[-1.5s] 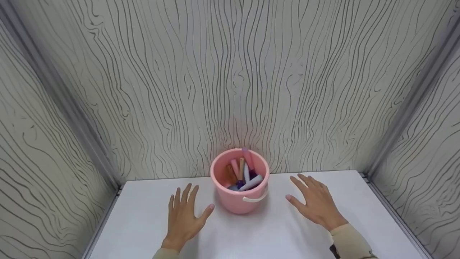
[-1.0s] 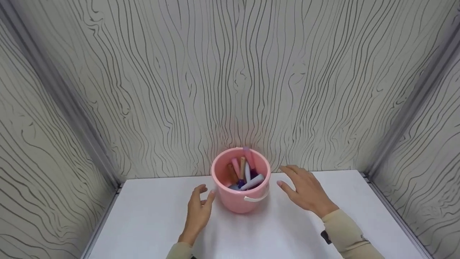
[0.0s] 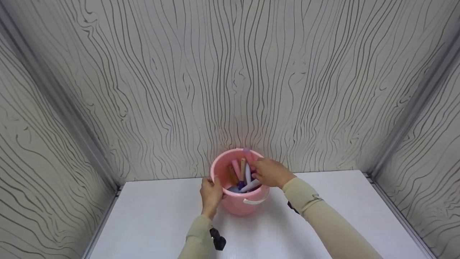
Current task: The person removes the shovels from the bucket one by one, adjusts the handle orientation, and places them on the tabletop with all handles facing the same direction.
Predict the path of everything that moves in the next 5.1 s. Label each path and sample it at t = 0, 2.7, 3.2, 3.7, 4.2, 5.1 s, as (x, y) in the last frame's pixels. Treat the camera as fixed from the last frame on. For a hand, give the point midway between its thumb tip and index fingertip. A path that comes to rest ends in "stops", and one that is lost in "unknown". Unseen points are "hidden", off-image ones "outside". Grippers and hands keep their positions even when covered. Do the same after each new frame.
light blue shovel with pale handle: (248, 187) (243, 187) (243, 186) (244, 182) (247, 177) (255, 164)
right hand: (257, 180) (254, 188) (254, 184) (255, 177) (261, 177) (270, 168)

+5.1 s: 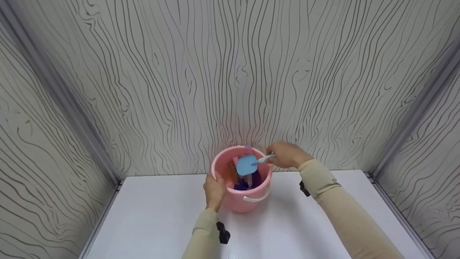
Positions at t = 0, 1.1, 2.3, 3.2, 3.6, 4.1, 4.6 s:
light blue shovel with pale handle: (257, 162) (273, 155) (312, 151) (330, 156) (336, 161) (338, 168) (337, 181)
right hand: (271, 166) (288, 164) (327, 163) (343, 170) (348, 175) (350, 182) (349, 194)

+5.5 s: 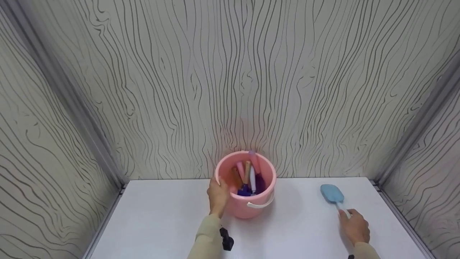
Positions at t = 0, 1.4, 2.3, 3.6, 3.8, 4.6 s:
right hand: (350, 217) (353, 223) (355, 227) (323, 179) (311, 170) (266, 163)

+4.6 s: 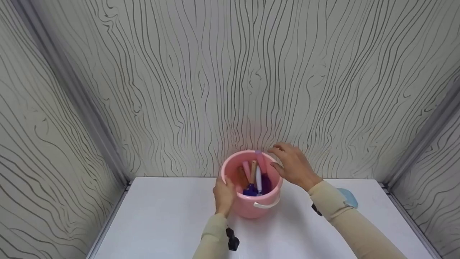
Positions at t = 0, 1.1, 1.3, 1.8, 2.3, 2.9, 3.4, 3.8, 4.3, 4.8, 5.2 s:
dark blue shovel with wooden handle: (252, 178) (252, 178) (252, 178) (252, 178) (249, 186) (247, 181) (253, 170) (260, 163) (273, 155) (282, 152) (295, 152)
right hand: (274, 163) (252, 174) (254, 175) (260, 178) (255, 178) (256, 181) (266, 171) (273, 165) (288, 158) (297, 157) (309, 159)

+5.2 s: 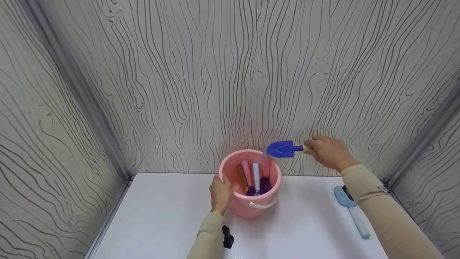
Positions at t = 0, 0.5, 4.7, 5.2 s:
dark blue shovel with wooden handle: (296, 148) (311, 150) (379, 208) (378, 207)
right hand: (310, 156) (325, 159) (391, 226) unknown

